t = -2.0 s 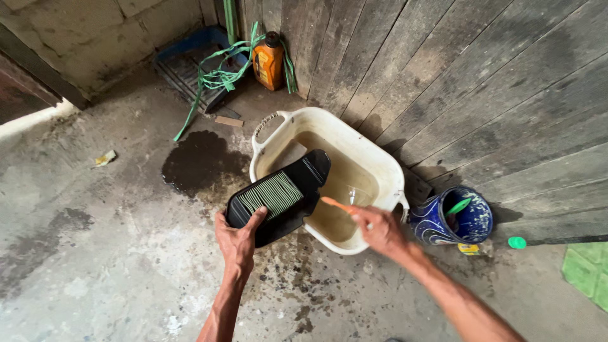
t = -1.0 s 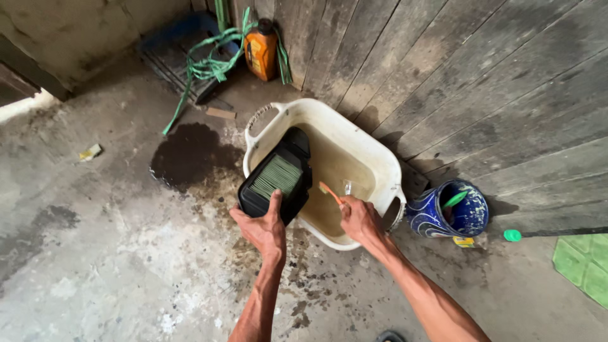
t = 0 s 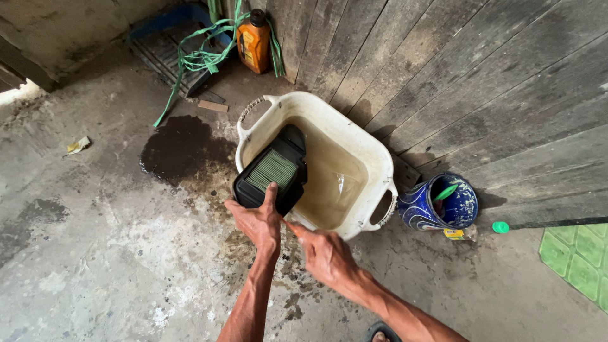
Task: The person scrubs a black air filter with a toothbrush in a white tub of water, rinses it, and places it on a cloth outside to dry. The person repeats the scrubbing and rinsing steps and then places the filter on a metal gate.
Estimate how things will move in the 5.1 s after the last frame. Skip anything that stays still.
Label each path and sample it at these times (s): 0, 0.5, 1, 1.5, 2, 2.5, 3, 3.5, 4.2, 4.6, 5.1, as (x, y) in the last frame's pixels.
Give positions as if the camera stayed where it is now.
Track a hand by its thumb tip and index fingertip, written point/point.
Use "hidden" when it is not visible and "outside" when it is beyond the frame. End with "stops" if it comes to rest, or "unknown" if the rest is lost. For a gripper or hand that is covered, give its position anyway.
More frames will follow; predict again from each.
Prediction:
black air filter with green pleats: (274, 170) (274, 172) (276, 178) (272, 181) (275, 168) (277, 165) (273, 164) (272, 162) (265, 160) stops
orange toothbrush: (287, 223) (309, 190) (312, 172) (329, 191) (331, 157) (292, 157) (308, 162) (313, 170) (331, 173) (309, 142) (274, 140)
left hand: (274, 185)/(246, 200) (274, 185)/(244, 196) (275, 188)/(244, 197) (260, 193)/(230, 191) (263, 181)/(240, 158) (261, 184)/(252, 147) (254, 185)/(242, 150) (254, 182)/(241, 147) (250, 174)/(227, 146) (253, 171)/(232, 141) (255, 174)/(239, 141)
right hand: (309, 238)/(299, 223) (326, 206)/(323, 201) (323, 189)/(317, 177) (346, 197)/(338, 179) (342, 176)/(343, 166) (317, 173)/(310, 161) (325, 181)/(321, 171) (330, 180)/(326, 170) (340, 192)/(336, 185) (322, 163)/(318, 158) (293, 151)/(290, 145)

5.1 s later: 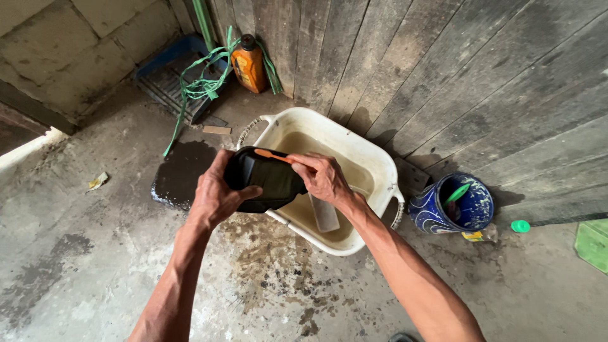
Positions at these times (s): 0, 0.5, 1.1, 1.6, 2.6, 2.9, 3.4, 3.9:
black air filter with green pleats: (268, 180) (268, 177) (256, 180) (254, 190) (263, 194) (266, 197) (272, 191) (278, 190)
orange toothbrush: (275, 157) (305, 163) (329, 173) (455, 185) (466, 218) stops
left hand: (259, 192)/(241, 162) (253, 191)/(231, 166) (242, 186)/(215, 172) (240, 187)/(216, 184) (246, 196)/(222, 195) (247, 201)/(225, 194) (255, 193)/(234, 186) (266, 188)/(236, 186)
right hand: (296, 165)/(293, 159) (326, 175)/(322, 170) (343, 185)/(340, 182) (465, 193)/(471, 190) (313, 184)/(304, 184) (302, 197)/(290, 181) (317, 181)/(329, 164) (325, 177)/(327, 182)

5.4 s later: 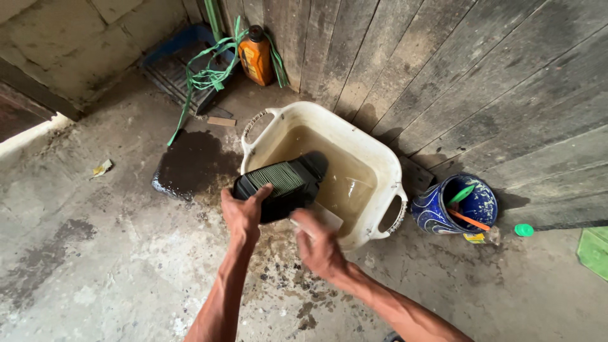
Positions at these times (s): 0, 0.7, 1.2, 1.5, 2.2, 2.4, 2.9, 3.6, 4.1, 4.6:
black air filter with green pleats: (281, 186) (299, 210) (296, 219) (290, 218) (283, 204) (274, 196) (264, 199) (244, 173) (251, 170) (238, 161)
left hand: (269, 188)/(239, 190) (258, 200)/(273, 215) (280, 212)/(291, 215) (272, 212)/(282, 215) (280, 210)/(272, 204) (270, 202)/(257, 200) (256, 201)/(253, 198) (263, 198)/(236, 195) (272, 196)/(242, 192) (276, 193)/(243, 196)
right hand: (303, 225)/(296, 212) (326, 201)/(322, 196) (343, 194)/(340, 195) (346, 204)/(337, 199) (450, 209)/(455, 203) (450, 214)/(452, 210) (449, 203)/(459, 198) (330, 185)/(327, 184) (302, 170)/(293, 181) (314, 182)/(298, 180)

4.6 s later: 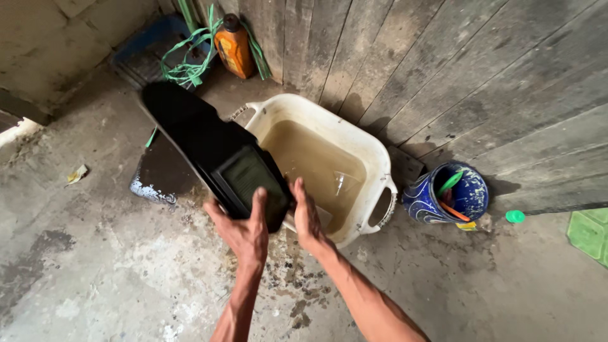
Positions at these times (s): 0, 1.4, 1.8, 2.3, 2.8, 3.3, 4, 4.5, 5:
black air filter with green pleats: (220, 160) (241, 181) (251, 194) (235, 193) (228, 190) (190, 178) (195, 173) (225, 149) (304, 129)
left hand: (263, 191)/(229, 195) (273, 208)/(233, 203) (253, 212)/(242, 204) (233, 197)/(234, 192) (245, 199)/(226, 202) (227, 192)/(205, 200) (233, 192)/(211, 198) (259, 178)/(237, 180) (298, 166)/(270, 147)
right hand: (303, 177)/(287, 175) (313, 192)/(299, 184) (324, 160)/(312, 163) (313, 175)/(304, 168) (290, 207)/(284, 182) (273, 239)/(262, 215) (288, 222)/(280, 201) (314, 175)/(307, 181) (328, 157)/(327, 156)

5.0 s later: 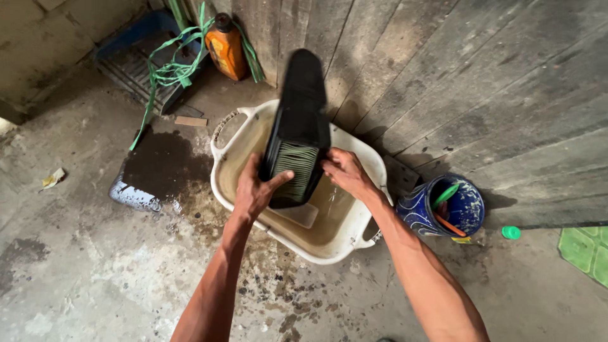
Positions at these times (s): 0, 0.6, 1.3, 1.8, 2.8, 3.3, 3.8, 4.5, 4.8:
black air filter with green pleats: (298, 135) (317, 127) (334, 127) (325, 141) (328, 140) (333, 141) (325, 153) (325, 169) (318, 173)
left hand: (291, 173)/(262, 153) (275, 188)/(267, 177) (293, 184)/(291, 179) (260, 181)/(285, 195) (280, 206)/(297, 209) (289, 211)/(293, 207) (269, 209)/(282, 208) (280, 206)/(280, 208) (293, 207)/(285, 206)
right hand: (322, 164)/(320, 163) (337, 161)/(339, 164) (348, 162)/(351, 167) (344, 178)/(347, 182) (339, 181)/(340, 180) (337, 189)/(336, 190) (324, 196)/(325, 200) (334, 186)/(337, 197) (341, 185)/(343, 199)

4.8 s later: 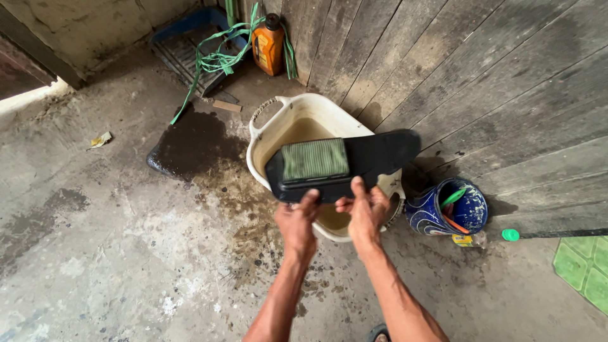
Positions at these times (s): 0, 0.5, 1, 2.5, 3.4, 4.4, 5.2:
black air filter with green pleats: (337, 165) (350, 163) (330, 179) (319, 195) (323, 187) (337, 171) (339, 169)
left hand: (311, 194)/(303, 193) (285, 187)/(289, 193) (251, 176)/(267, 185) (232, 201)/(263, 206) (228, 199)/(232, 175) (254, 195)/(268, 215) (276, 215)/(277, 203)
right hand: (357, 179)/(357, 193) (364, 180)/(360, 190) (347, 196)/(345, 205) (376, 171)/(381, 159) (402, 170)/(405, 153) (402, 138)/(405, 111) (402, 138)/(407, 111)

